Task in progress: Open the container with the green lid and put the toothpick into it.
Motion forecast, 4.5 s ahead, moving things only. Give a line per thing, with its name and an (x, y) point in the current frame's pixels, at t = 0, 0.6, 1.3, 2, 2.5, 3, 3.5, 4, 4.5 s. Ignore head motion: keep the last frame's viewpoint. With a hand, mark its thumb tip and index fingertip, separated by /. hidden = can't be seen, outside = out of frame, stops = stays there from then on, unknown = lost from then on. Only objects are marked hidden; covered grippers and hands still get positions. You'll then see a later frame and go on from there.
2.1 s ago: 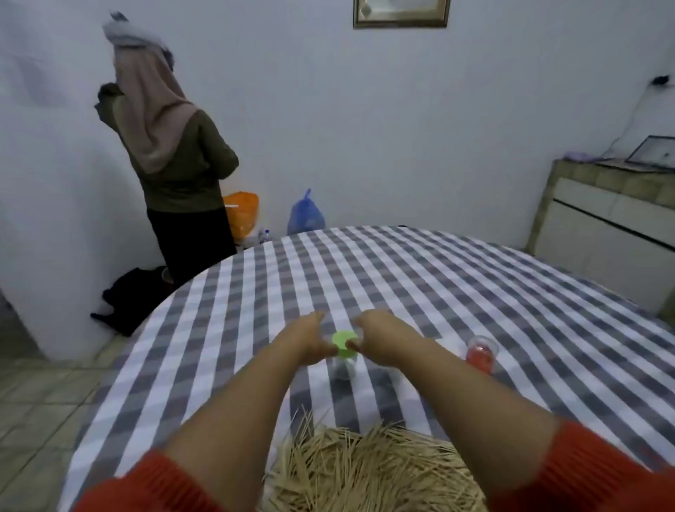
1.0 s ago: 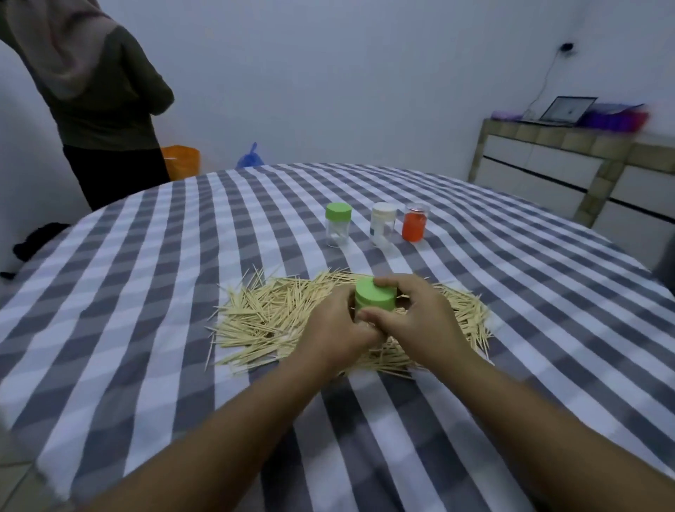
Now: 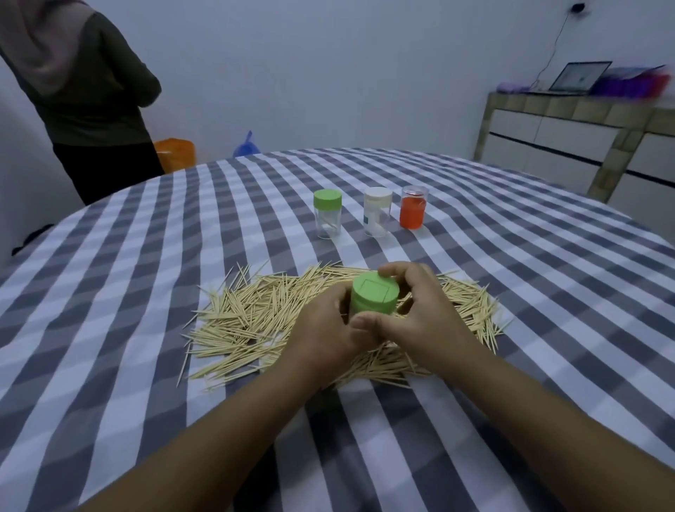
clear plastic toothpick container: (370, 317) (372, 318) (372, 318) (376, 313) (385, 318) (377, 314) (370, 312) stops
green screw lid: (374, 292) (375, 294) (374, 293) (460, 287) (528, 314) stops
small bunch of toothpicks: hidden hidden hidden hidden hidden hidden (432, 314) (424, 296) (397, 248)
left hand: (387, 335)/(376, 291) (386, 330)/(379, 291) (392, 330)/(376, 273) (402, 326)/(379, 273) (409, 328)/(384, 270) (404, 323)/(374, 270) (396, 323)/(365, 271) (394, 328)/(363, 273) (387, 323)/(360, 270)
right hand: (353, 322)/(373, 267) (360, 306)/(372, 256) (353, 303)/(376, 257) (444, 299)/(457, 260) (524, 316)/(540, 311) (459, 318)/(442, 293) (426, 325)/(423, 313) (423, 292)/(415, 289) (387, 249)/(382, 243)

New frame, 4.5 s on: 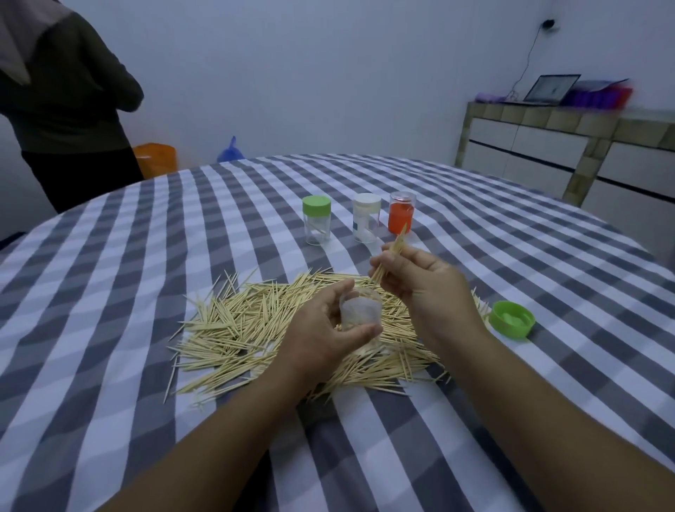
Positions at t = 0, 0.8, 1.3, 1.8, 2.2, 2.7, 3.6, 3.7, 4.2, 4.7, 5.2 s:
small bunch of toothpicks: (390, 254) (358, 315) (351, 313) (352, 313) (357, 315) hidden hidden hidden hidden hidden hidden
small bunch of toothpicks: hidden hidden (391, 320) (400, 308) (402, 266) (389, 257) (356, 309) stops
small bunch of toothpicks: hidden hidden hidden hidden hidden hidden hidden hidden (391, 318) (396, 288) (418, 256)
right hand: (380, 256)/(375, 250) (398, 294)/(391, 286) (386, 315)/(381, 314) (399, 298)/(398, 306) (398, 267)/(387, 270) (383, 257)/(369, 257) (395, 290)/(380, 282) (403, 320)/(395, 305) (395, 315)/(381, 312) (395, 285)/(388, 295) (414, 253)/(402, 250)

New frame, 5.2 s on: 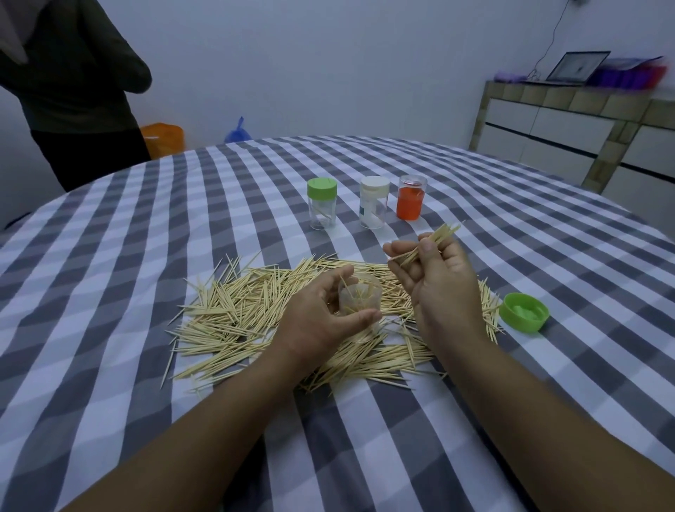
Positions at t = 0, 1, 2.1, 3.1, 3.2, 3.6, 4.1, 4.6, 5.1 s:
small bunch of toothpicks: (427, 244) (365, 292) (360, 297) hidden hidden hidden hidden hidden hidden
small bunch of toothpicks: hidden hidden (408, 304) (407, 275) (400, 255) (426, 242) (418, 242) (371, 281) (363, 295)
right hand: (422, 240)/(410, 237) (381, 260)/(364, 263) (415, 313)/(391, 273) (411, 273)/(399, 275) (405, 266)/(393, 269) (418, 241)/(409, 236) (409, 239)/(401, 234) (371, 269)/(358, 271) (386, 249)/(374, 246)

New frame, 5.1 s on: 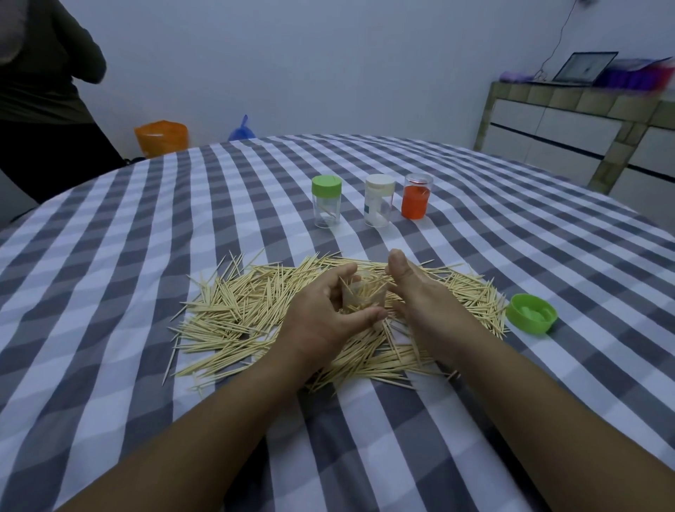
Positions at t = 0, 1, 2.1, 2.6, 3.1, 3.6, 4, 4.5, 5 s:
small bunch of toothpicks: hidden hidden (412, 279) (436, 240) (450, 227) (410, 249) (401, 262) (369, 293) (367, 290)
right hand: (393, 247)/(380, 244) (386, 266)/(373, 257) (417, 280)/(412, 288) (431, 236)/(424, 232) (440, 228)/(434, 221) (405, 247)/(393, 246) (398, 256)/(382, 256) (383, 259)/(369, 247) (380, 270)/(369, 265)

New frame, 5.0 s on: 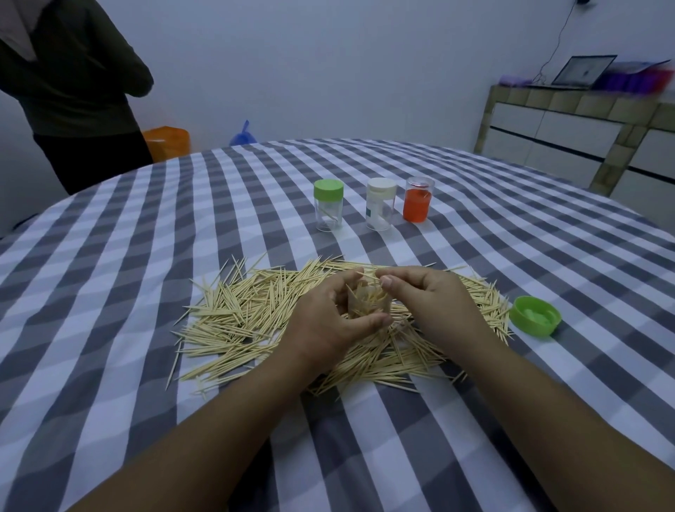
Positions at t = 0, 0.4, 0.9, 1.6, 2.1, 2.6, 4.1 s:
clear plastic toothpick container: (369, 306) (369, 308) (364, 305) (356, 303) (356, 301) (357, 301) (368, 307)
small bunch of toothpicks: hidden hidden hidden (388, 309) (395, 308) (424, 278) (420, 255)
left hand: (392, 323)/(364, 270) (390, 324)/(363, 268) (390, 322)/(361, 267) (380, 319)/(354, 265) (380, 317)/(351, 264) (380, 317)/(352, 265) (391, 323)/(362, 266)
right hand: (383, 272)/(372, 268) (403, 272)/(379, 268) (415, 310)/(392, 286) (386, 308)/(373, 298) (395, 307)/(390, 299) (424, 272)/(412, 277) (417, 245)/(415, 229)

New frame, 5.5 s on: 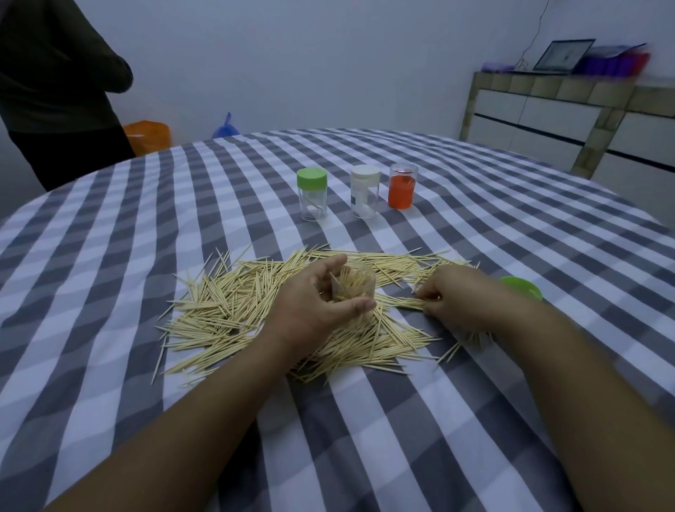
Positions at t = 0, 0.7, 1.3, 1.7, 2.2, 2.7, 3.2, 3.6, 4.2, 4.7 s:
small bunch of toothpicks: (413, 302) (412, 255) (381, 252) (357, 278) (356, 279) (352, 282) hidden hidden hidden hidden
small bunch of toothpicks: hidden hidden hidden hidden hidden hidden (439, 284) (424, 287) (400, 260) (411, 227)
right hand: (424, 300)/(416, 306) (406, 244)/(395, 247) (380, 239)/(364, 240) (379, 240)/(384, 204) (367, 247)/(352, 238) (423, 251)/(403, 240) (448, 300)/(428, 276) (424, 284)/(417, 284) (394, 252)/(386, 256) (404, 222)/(395, 215)

